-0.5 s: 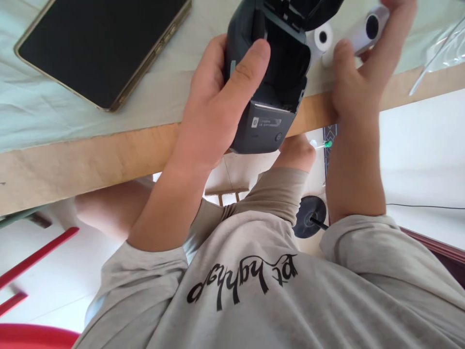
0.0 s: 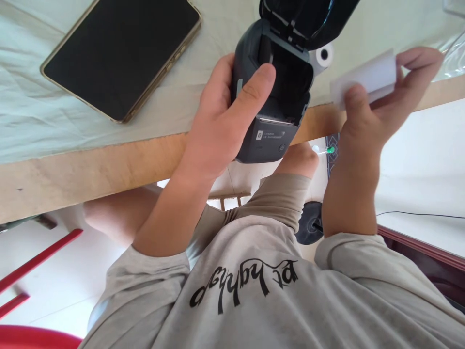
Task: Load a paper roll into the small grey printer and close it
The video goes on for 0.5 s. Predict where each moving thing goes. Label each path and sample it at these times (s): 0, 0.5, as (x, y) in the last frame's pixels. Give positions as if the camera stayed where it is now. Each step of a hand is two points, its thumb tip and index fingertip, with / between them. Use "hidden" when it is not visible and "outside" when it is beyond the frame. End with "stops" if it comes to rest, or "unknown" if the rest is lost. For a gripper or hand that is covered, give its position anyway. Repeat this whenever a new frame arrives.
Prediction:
white paper roll with wide black core: (365, 80) (316, 61)
right hand: (356, 94)/(394, 57) (302, 108)/(323, 81)

